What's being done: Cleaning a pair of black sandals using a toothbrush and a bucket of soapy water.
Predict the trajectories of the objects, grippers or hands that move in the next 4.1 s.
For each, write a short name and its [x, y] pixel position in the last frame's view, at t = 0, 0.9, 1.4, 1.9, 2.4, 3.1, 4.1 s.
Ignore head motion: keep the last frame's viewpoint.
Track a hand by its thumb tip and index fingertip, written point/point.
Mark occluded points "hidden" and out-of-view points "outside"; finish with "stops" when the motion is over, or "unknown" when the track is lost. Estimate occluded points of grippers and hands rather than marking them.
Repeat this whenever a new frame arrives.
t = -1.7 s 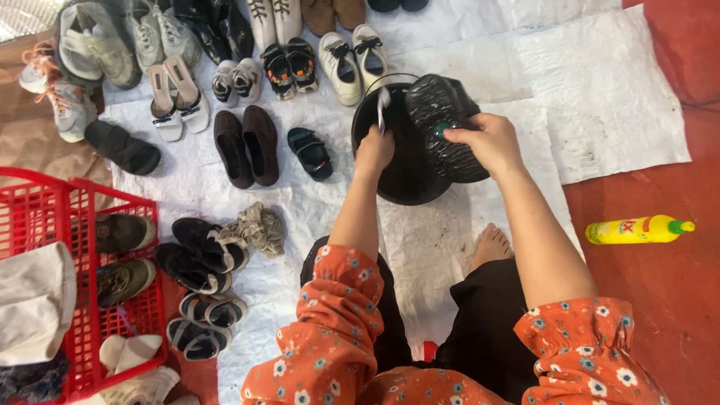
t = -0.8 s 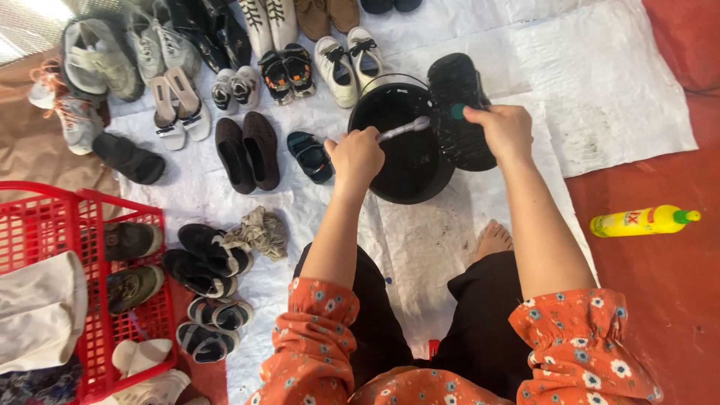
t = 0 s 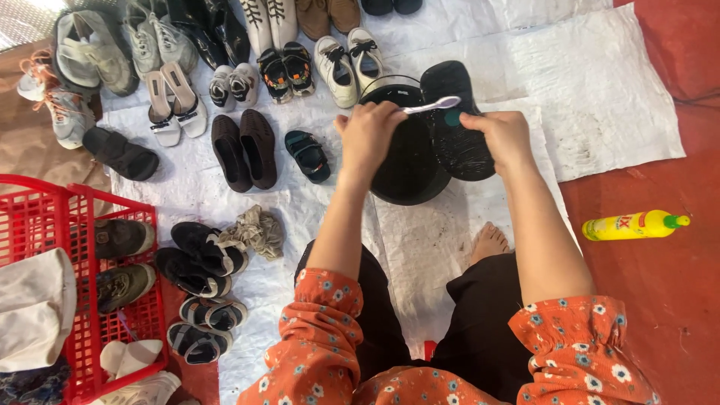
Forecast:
black child's sandal: [457, 119] [444, 118] [440, 121] [464, 105] [461, 104] [461, 116] [442, 124]
white and purple toothbrush: [423, 108] [423, 100] [422, 93] [383, 119] [389, 116] [399, 109] [388, 97]
left hand: [405, 114]/[398, 114] [405, 109]/[396, 112] [405, 105]/[395, 108] [370, 127]/[364, 135] [380, 153]/[375, 153] [387, 114]/[381, 123] [375, 103]/[371, 110]
right hand: [453, 118]/[464, 119] [442, 121]/[458, 120] [434, 128]/[448, 124] [460, 106]/[474, 106] [459, 112]/[471, 108] [463, 117]/[475, 116] [438, 126]/[457, 119]

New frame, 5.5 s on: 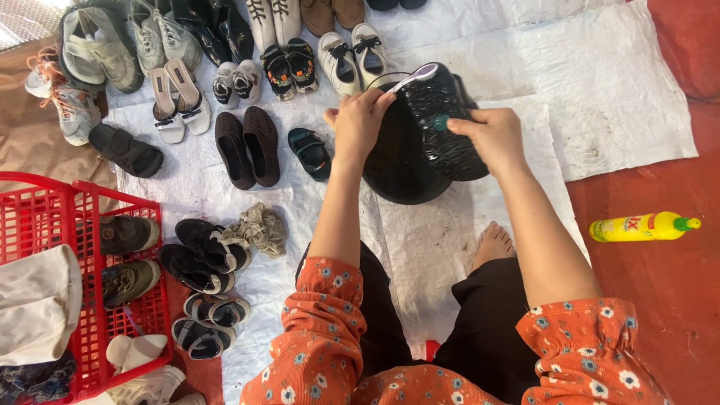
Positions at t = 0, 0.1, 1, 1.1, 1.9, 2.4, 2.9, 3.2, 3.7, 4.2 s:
black child's sandal: [444, 121] [438, 126] [460, 104] [460, 104] [459, 108] [453, 112] [446, 112] [438, 115] [434, 117] [441, 111]
white and purple toothbrush: [405, 82] [410, 80] [393, 149] [395, 145] [412, 103] [435, 101] [402, 95] [413, 92] [414, 86] [404, 78]
left hand: [395, 95]/[385, 102] [400, 92]/[390, 101] [381, 151]/[376, 149] [379, 155]/[374, 156] [400, 109]/[392, 108] [418, 109]/[411, 104] [391, 104]/[382, 96] [399, 102]/[390, 93] [401, 98]/[392, 88] [393, 93]/[388, 84]
right hand: [442, 126]/[457, 116] [435, 130]/[450, 119] [455, 111]/[468, 102] [454, 113]/[470, 103] [452, 111]/[467, 108] [449, 116]/[461, 111] [442, 117]/[457, 107] [433, 121]/[449, 109] [429, 125]/[444, 111] [435, 120]/[456, 105]

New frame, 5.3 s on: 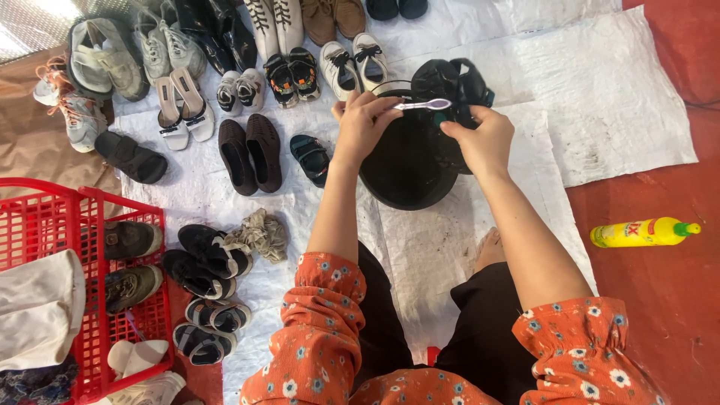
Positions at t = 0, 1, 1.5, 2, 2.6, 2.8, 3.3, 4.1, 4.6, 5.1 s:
black child's sandal: [449, 108] [446, 108] [460, 98] [453, 106] [454, 103] [453, 103] [442, 101] [449, 108] [460, 97] [455, 106]
white and purple toothbrush: hidden [382, 127] [400, 165] [379, 94] [435, 116] [410, 94] [393, 81] [396, 75] [416, 81] [413, 73]
left hand: [404, 112]/[397, 100] [366, 134]/[366, 132] [382, 156]/[382, 160] [379, 106]/[376, 111] [419, 122]/[411, 117] [397, 107]/[391, 104] [384, 98]/[384, 97] [386, 95]/[389, 95] [407, 102]/[409, 102] [405, 94]/[405, 90]
right hand: [443, 124]/[456, 113] [442, 117]/[455, 105] [450, 123]/[468, 107] [447, 136]/[464, 121] [447, 136]/[466, 123] [444, 136]/[463, 120] [438, 135]/[453, 121] [441, 124]/[455, 111] [462, 97]/[461, 99] [462, 102]/[460, 104]

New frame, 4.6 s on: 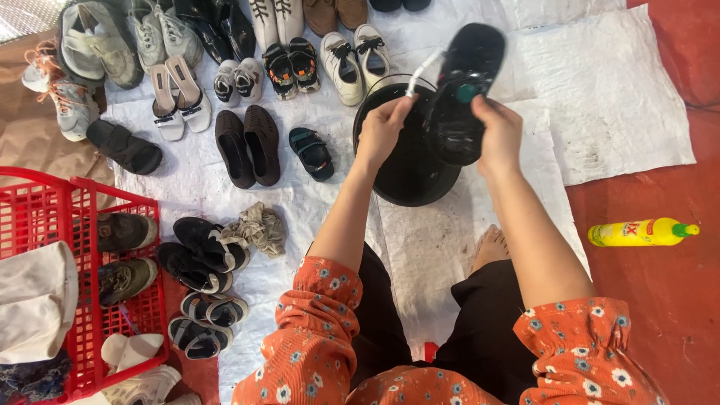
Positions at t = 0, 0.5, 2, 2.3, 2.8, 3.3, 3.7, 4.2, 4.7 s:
black child's sandal: [464, 93] [457, 102] [479, 92] [481, 100] [460, 112] [455, 115] [445, 120] [443, 118] [464, 106]
white and purple toothbrush: [419, 75] [416, 67] [403, 178] [404, 122] [409, 94] [407, 89] [410, 88] [397, 78] [413, 101]
left hand: [409, 97]/[411, 97] [407, 88]/[407, 84] [386, 169]/[386, 175] [386, 128]/[387, 128] [391, 101]/[391, 95] [390, 98]/[389, 89] [394, 98]/[396, 87] [384, 92]/[386, 81] [397, 111]/[399, 101]
right hand: [465, 93]/[464, 95] [465, 99]/[463, 100] [468, 101]/[484, 88] [465, 107]/[480, 99] [455, 115]/[465, 108] [454, 119]/[461, 107] [447, 123]/[464, 111] [442, 119]/[451, 110] [462, 103]/[466, 101]

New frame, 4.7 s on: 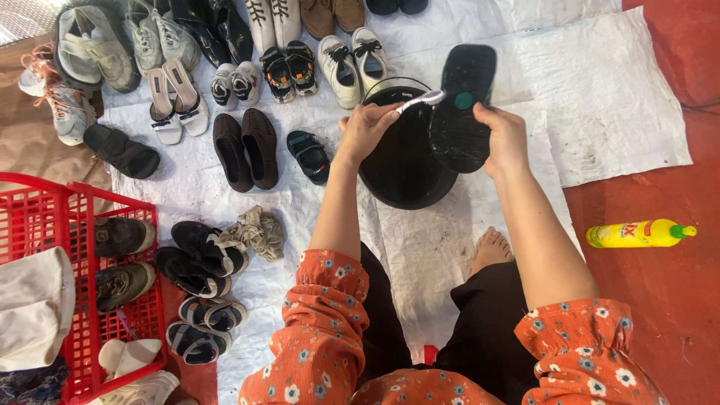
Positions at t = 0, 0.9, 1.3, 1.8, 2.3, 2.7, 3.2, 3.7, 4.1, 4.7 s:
black child's sandal: [464, 107] [456, 103] [454, 102] [436, 89] [430, 87] [457, 88] [447, 87] [469, 86] [454, 88] [449, 88]
white and purple toothbrush: [413, 102] [420, 83] [422, 82] [389, 89] [389, 91] [355, 119] [417, 181] [435, 123] [447, 112] [431, 88]
left hand: [397, 112]/[399, 102] [407, 97]/[407, 90] [438, 108]/[427, 118] [412, 102]/[409, 117] [409, 97]/[407, 113] [354, 129]/[349, 139] [400, 180]/[398, 187] [408, 141]/[409, 145] [424, 133]/[423, 131] [418, 121]/[419, 125]
right hand: [462, 104]/[465, 102] [456, 102]/[463, 98] [462, 93]/[463, 97] [476, 92]/[466, 96] [456, 109]/[465, 91] [484, 104]/[496, 82] [487, 104]/[495, 76] [500, 108]/[508, 88] [489, 104]/[494, 86] [484, 102]/[490, 84]

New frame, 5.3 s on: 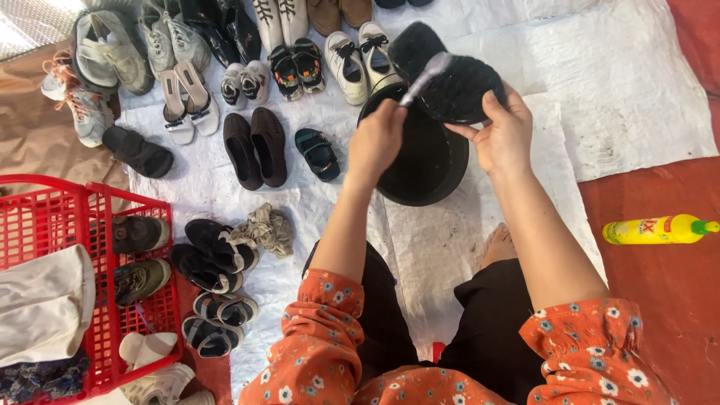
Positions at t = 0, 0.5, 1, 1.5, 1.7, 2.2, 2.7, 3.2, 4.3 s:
black child's sandal: [447, 77] [462, 76] [463, 85] [469, 82] [461, 84] [441, 100] [431, 98] [433, 102] [455, 113]
white and purple toothbrush: [419, 84] [414, 78] [401, 78] [439, 85] [402, 80] [355, 61] [347, 76] [356, 82] [420, 108]
left hand: [401, 109]/[396, 119] [405, 111]/[404, 123] [402, 108]/[406, 118] [437, 121]/[438, 133] [404, 107]/[413, 121] [371, 87]/[379, 67] [372, 86]/[374, 87] [383, 86]/[383, 100] [408, 119]/[385, 126]
right hand: [486, 92]/[487, 77] [520, 85]/[511, 75] [528, 87]/[519, 81] [527, 91]/[519, 86] [525, 90]/[515, 86] [513, 88]/[495, 82] [481, 102]/[484, 72] [476, 98]/[482, 76] [474, 107]/[483, 85]

